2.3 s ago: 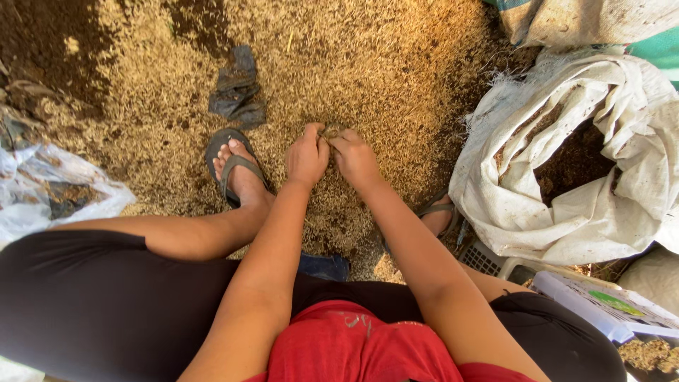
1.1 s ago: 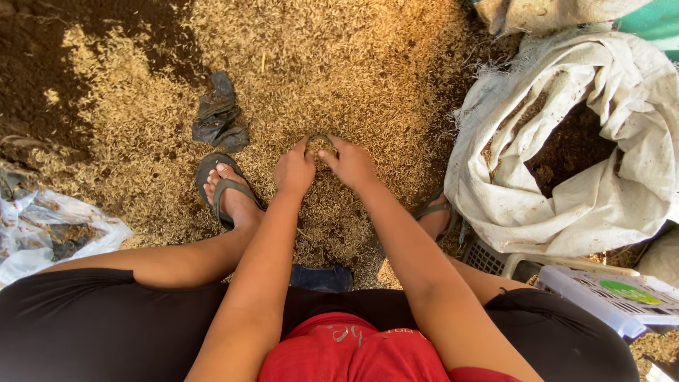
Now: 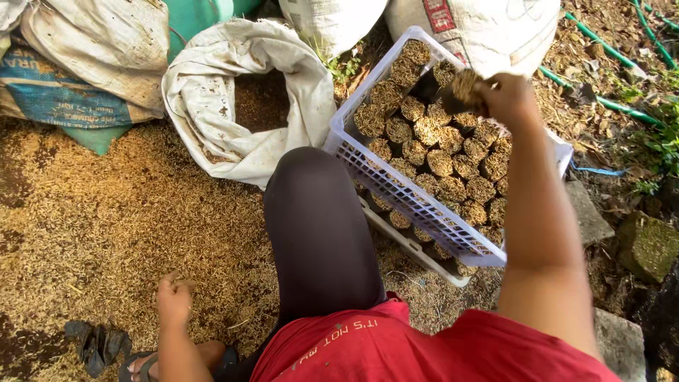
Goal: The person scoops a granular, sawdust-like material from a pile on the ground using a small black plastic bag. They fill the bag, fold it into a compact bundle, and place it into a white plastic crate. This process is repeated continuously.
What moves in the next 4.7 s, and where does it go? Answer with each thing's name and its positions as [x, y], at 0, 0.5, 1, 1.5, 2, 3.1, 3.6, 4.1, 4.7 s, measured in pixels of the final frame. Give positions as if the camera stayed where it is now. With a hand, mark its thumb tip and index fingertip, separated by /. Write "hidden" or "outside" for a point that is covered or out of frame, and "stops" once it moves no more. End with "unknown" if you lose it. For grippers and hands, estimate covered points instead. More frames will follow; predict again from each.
small black plastic bag: [462, 91] [446, 106] [438, 116] stops
small black plastic bag: [93, 352] [93, 352] [93, 352] [88, 344] [87, 352] [49, 239] [28, 225] [27, 243] [44, 219]
left hand: [181, 285]/[174, 273] [190, 293]/[184, 282] [189, 285]/[161, 280] [92, 347]/[78, 357] [69, 368]/[68, 375] [10, 296]/outside outside outside [2, 299]/outside
right hand: [475, 87]/[479, 91] [437, 93]/[451, 97] [419, 46]/[421, 59] [170, 224]/[139, 203] [168, 219]/[148, 198] [58, 278]/[39, 276] [28, 239]/[9, 228] [16, 294]/outside outside/[17, 227]

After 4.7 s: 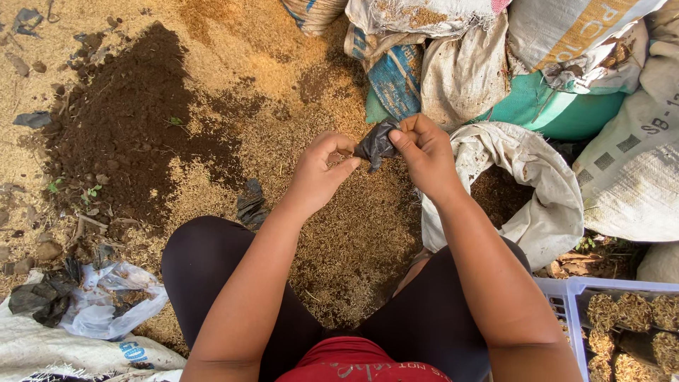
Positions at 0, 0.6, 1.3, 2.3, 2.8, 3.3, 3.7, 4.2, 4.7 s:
small black plastic bag: [378, 143] [384, 138] [367, 150] [355, 145] [357, 145] [345, 168] [349, 166] [359, 162] [358, 166]
left hand: [359, 160]/[355, 152] [348, 148]/[352, 148] [342, 154]/[337, 154] [334, 149]/[329, 140] [334, 151]/[330, 143] [326, 150]/[328, 146] [328, 156]/[333, 149] [335, 165]/[330, 158] [338, 161]/[333, 158]
right hand: [391, 135]/[396, 140] [393, 149]/[387, 138] [370, 172]/[381, 174] [342, 178]/[344, 161] [348, 171]/[346, 162] [342, 205]/[355, 194] [351, 168]/[352, 182] [360, 165]/[349, 168] [346, 184]/[352, 184]

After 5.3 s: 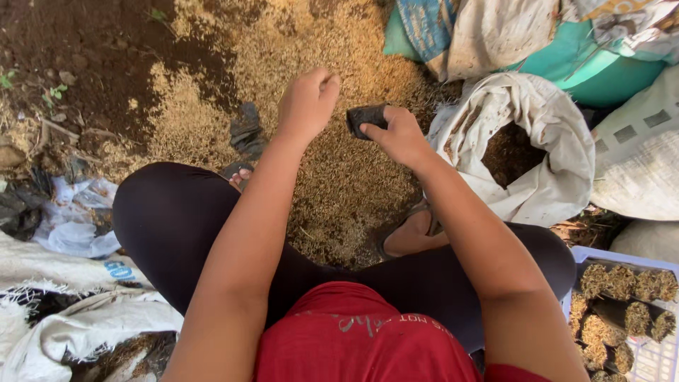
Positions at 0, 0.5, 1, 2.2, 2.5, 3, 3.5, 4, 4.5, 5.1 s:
small black plastic bag: [366, 120] [324, 158] [330, 152] [327, 158] [328, 156] [323, 160] [332, 166] [325, 161] stops
left hand: [335, 87]/[328, 96] [315, 157]/[312, 158] [323, 152]/[320, 145] [322, 156]/[322, 149] [320, 158]/[323, 149] [320, 163]/[320, 150] [320, 169]/[322, 152] [329, 164]/[318, 155] [320, 165]/[306, 154] [313, 163]/[314, 150]
right hand: [365, 133]/[369, 130] [326, 173]/[322, 172] [401, 174]/[412, 188] [362, 121]/[369, 119] [398, 134]/[408, 131] [357, 141]/[377, 139] [334, 142]/[331, 146] [388, 180]/[394, 192] [358, 159]/[373, 162] [335, 153]/[333, 146]

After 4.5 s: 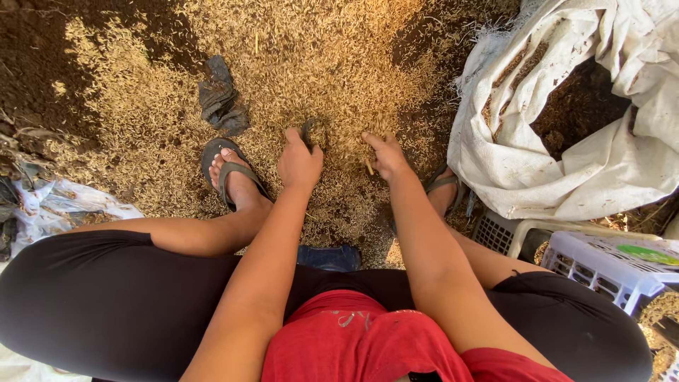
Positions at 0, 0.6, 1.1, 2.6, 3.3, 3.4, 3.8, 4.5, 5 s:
small black plastic bag: [314, 135] [318, 139] [306, 136] [319, 143] [319, 159] [310, 158] [312, 150] stops
left hand: [315, 147]/[296, 134] [305, 145]/[306, 129] [306, 138]/[293, 120] [336, 179]/[335, 176] [304, 139]/[297, 130] [294, 137]/[285, 128] [305, 148]/[300, 139] [308, 148]/[310, 140] [312, 146]/[315, 141]
right hand: [363, 133]/[383, 129] [331, 136]/[328, 122] [332, 140]/[324, 134] [341, 139]/[342, 133] unknown

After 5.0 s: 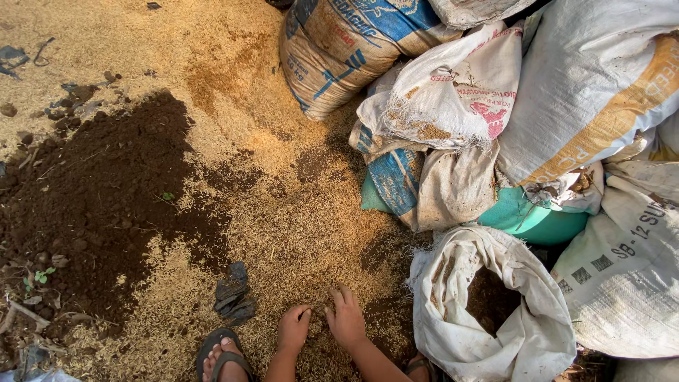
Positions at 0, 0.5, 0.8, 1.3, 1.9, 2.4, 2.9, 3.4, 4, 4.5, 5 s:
small black plastic bag: [313, 316] [313, 319] [311, 318] [316, 320] [318, 313] [316, 313] [315, 314] [313, 316] [312, 313] [307, 323] [298, 320]
left hand: [309, 311]/[310, 308] [307, 319]/[301, 316] [304, 316]/[300, 314] [308, 318]/[305, 315] [312, 309]/[310, 308] [309, 309]/[304, 303] [310, 308]/[310, 310] [310, 311]/[303, 309] [306, 311]/[306, 310] [298, 317]/[289, 318] [289, 315]/[284, 319]
right hand: [327, 311]/[332, 295] [335, 312]/[337, 299] [320, 332]/[314, 315] [322, 334]/[318, 327] [319, 322]/[320, 316] [323, 323]/[325, 307] [317, 327]/[319, 322] [318, 323]/[324, 312] [314, 331]/[317, 329] [315, 320]/[323, 318] [342, 314]/[345, 303]

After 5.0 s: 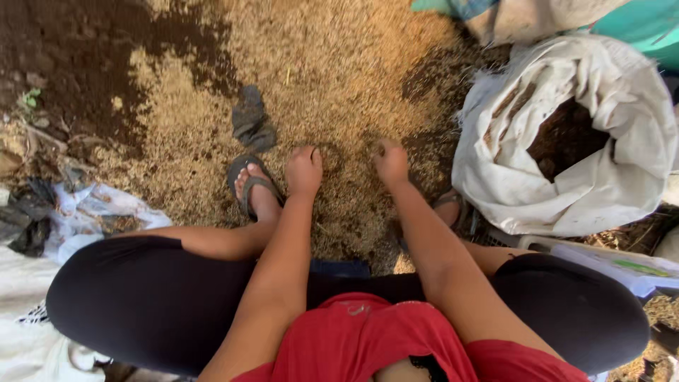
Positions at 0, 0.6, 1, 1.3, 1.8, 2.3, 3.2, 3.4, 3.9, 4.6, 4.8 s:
small black plastic bag: [327, 158] [326, 149] [330, 150] [325, 152] [481, 128] outside outside hidden hidden hidden hidden
small black plastic bag: [250, 99] [250, 99] [250, 99] [250, 99] [250, 99] [250, 99] [250, 99] [250, 99] [250, 99] [243, 97] [230, 86]
left hand: [317, 152]/[313, 155] [317, 152]/[313, 139] [321, 146]/[309, 140] [323, 151]/[318, 140] [336, 132]/[328, 120] [352, 168]/[347, 158] [338, 182]/[331, 171] [343, 176]/[334, 174] [251, 141]/[244, 138] [240, 107]/[238, 111] [219, 91]/[222, 96]
right hand: [375, 156]/[380, 145] [339, 153]/[333, 146] [339, 140]/[342, 140] [329, 150]/[331, 148] [509, 126]/[502, 129] outside outside outside [452, 197]/[455, 162] [461, 186]/[463, 154] [452, 180]/[456, 149]

